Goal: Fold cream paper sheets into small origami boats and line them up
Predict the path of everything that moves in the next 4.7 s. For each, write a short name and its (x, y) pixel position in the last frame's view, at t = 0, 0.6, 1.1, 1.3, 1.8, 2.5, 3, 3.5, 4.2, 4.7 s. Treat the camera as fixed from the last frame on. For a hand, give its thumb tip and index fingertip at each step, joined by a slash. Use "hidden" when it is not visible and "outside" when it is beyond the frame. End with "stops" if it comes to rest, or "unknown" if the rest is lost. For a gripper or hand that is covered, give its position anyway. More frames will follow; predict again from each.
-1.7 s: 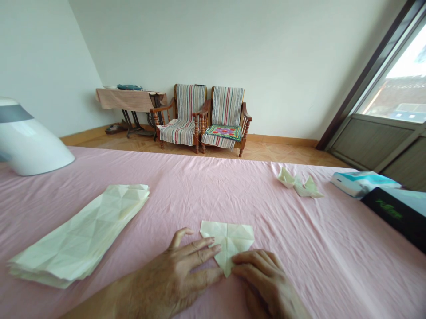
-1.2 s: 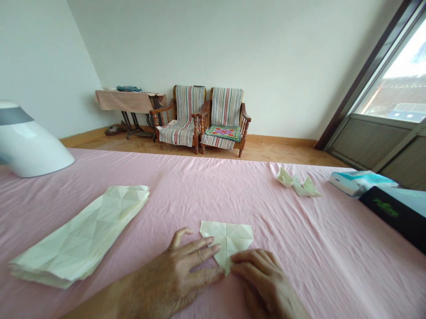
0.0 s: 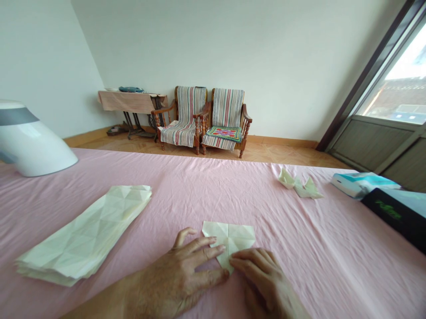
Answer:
left hand: (206, 284)/(230, 277) (207, 280)/(228, 280) (209, 282)/(232, 280) (205, 281)/(231, 278) (205, 280)/(231, 274) (202, 280)/(228, 273) (203, 280)/(237, 270) (202, 284)/(235, 275) (235, 272)/(229, 277) (230, 269)/(229, 262)
right hand: (248, 278)/(227, 268) (238, 270)/(222, 251) (245, 268)/(227, 253) (236, 275)/(221, 273) (239, 275)/(219, 268) (250, 273)/(234, 278) (241, 279)/(227, 270) (245, 262)/(228, 245) (241, 241)/(235, 223) (243, 239)/(238, 225)

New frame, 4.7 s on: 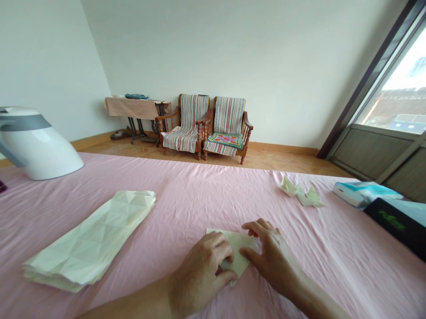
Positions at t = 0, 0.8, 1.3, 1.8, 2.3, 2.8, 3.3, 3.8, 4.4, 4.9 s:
small folded cream paper: (236, 246) (232, 252) (231, 255) (231, 254) (232, 253) (225, 252) (232, 252) (232, 253) (238, 245) (233, 251)
left hand: (234, 278)/(233, 270) (228, 255)/(233, 231) (220, 243)/(227, 249) (220, 244)/(226, 254) (213, 250)/(209, 260) (218, 250)/(216, 252) (215, 247)/(220, 232) (212, 243)/(215, 239) (212, 242)/(222, 247) (222, 253)/(216, 261)
right hand: (247, 247)/(242, 233) (244, 249)/(238, 253) (243, 247)/(231, 253) (251, 261)/(235, 263) (261, 269)/(249, 269) (230, 268)/(223, 243) (250, 258)/(243, 255) (254, 256)/(250, 234) (262, 249)/(251, 242) (252, 260)/(242, 265)

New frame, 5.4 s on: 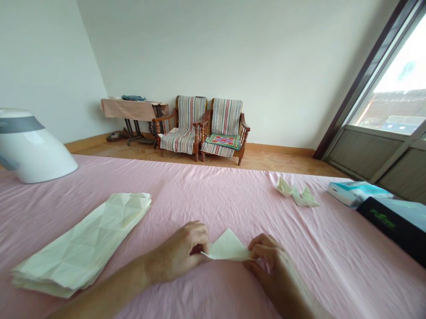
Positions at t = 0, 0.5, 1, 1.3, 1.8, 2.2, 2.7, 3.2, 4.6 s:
left hand: (205, 256)/(203, 261) (209, 251)/(202, 255) (207, 250)/(201, 253) (207, 248)/(201, 253) (207, 246)/(202, 253) (208, 246)/(214, 250) (231, 296)/(244, 260) (233, 293)/(239, 256) (221, 267)/(225, 266)
right hand: (250, 259)/(251, 270) (251, 252)/(256, 263) (252, 249)/(255, 261) (253, 248)/(254, 260) (255, 247)/(252, 254) (254, 248)/(251, 253) (254, 246)/(250, 251) (257, 246)/(257, 254) (258, 266)/(251, 268)

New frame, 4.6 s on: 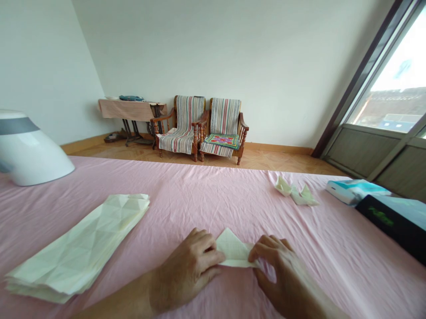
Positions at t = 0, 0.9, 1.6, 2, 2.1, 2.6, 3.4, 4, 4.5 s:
left hand: (220, 268)/(225, 267) (220, 276)/(233, 266) (218, 274)/(228, 268) (221, 261)/(219, 256) (211, 246)/(209, 245) (205, 263)/(201, 248) (202, 269)/(214, 255) (214, 287)/(215, 271) (215, 292)/(211, 275)
right hand: (258, 267)/(251, 268) (256, 261)/(250, 255) (247, 282)/(244, 249) (245, 281)/(241, 261) (246, 279)/(241, 262) (248, 277)/(241, 261) (247, 281)/(242, 258) (249, 285)/(243, 258) (249, 278)/(245, 259)

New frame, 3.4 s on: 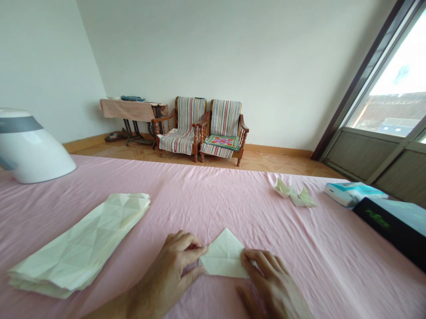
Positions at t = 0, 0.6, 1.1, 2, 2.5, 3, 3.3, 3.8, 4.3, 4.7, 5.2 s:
small folded cream paper: (224, 254) (227, 255) (227, 254) (226, 247) (227, 245) (223, 243) (226, 246) (227, 246) (224, 256) (217, 256) (226, 254)
left hand: (201, 268)/(213, 254) (212, 285)/(214, 270) (213, 290)/(210, 273) (203, 251)/(212, 237) (207, 248)/(214, 258) (211, 262)/(219, 256) (210, 259)/(214, 262) (208, 261)/(211, 266) (209, 236)/(211, 243) (201, 239)/(205, 243) (222, 273)/(228, 273)
right hand: (245, 280)/(240, 258) (247, 285)/(241, 258) (248, 277)/(243, 258) (249, 249)/(252, 257) (254, 252)/(242, 251) (235, 269)/(225, 250) (245, 264)/(238, 248) (245, 260)/(237, 245) (242, 250)/(237, 257) (237, 248)/(231, 252) (243, 256)/(233, 248)

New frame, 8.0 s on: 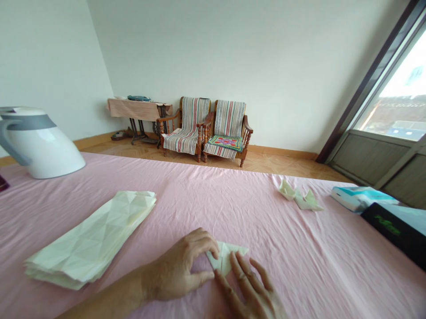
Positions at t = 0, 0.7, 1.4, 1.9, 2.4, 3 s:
left hand: (209, 273)/(220, 263) (196, 250)/(208, 254) (196, 247)/(208, 252) (201, 247)/(206, 250) (202, 240)/(202, 247) (203, 241)/(203, 253)
right hand: (222, 303)/(217, 272) (222, 312)/(220, 273) (227, 298)/(224, 273) (232, 291)/(224, 271) (235, 288)/(224, 271) (235, 288)/(225, 271)

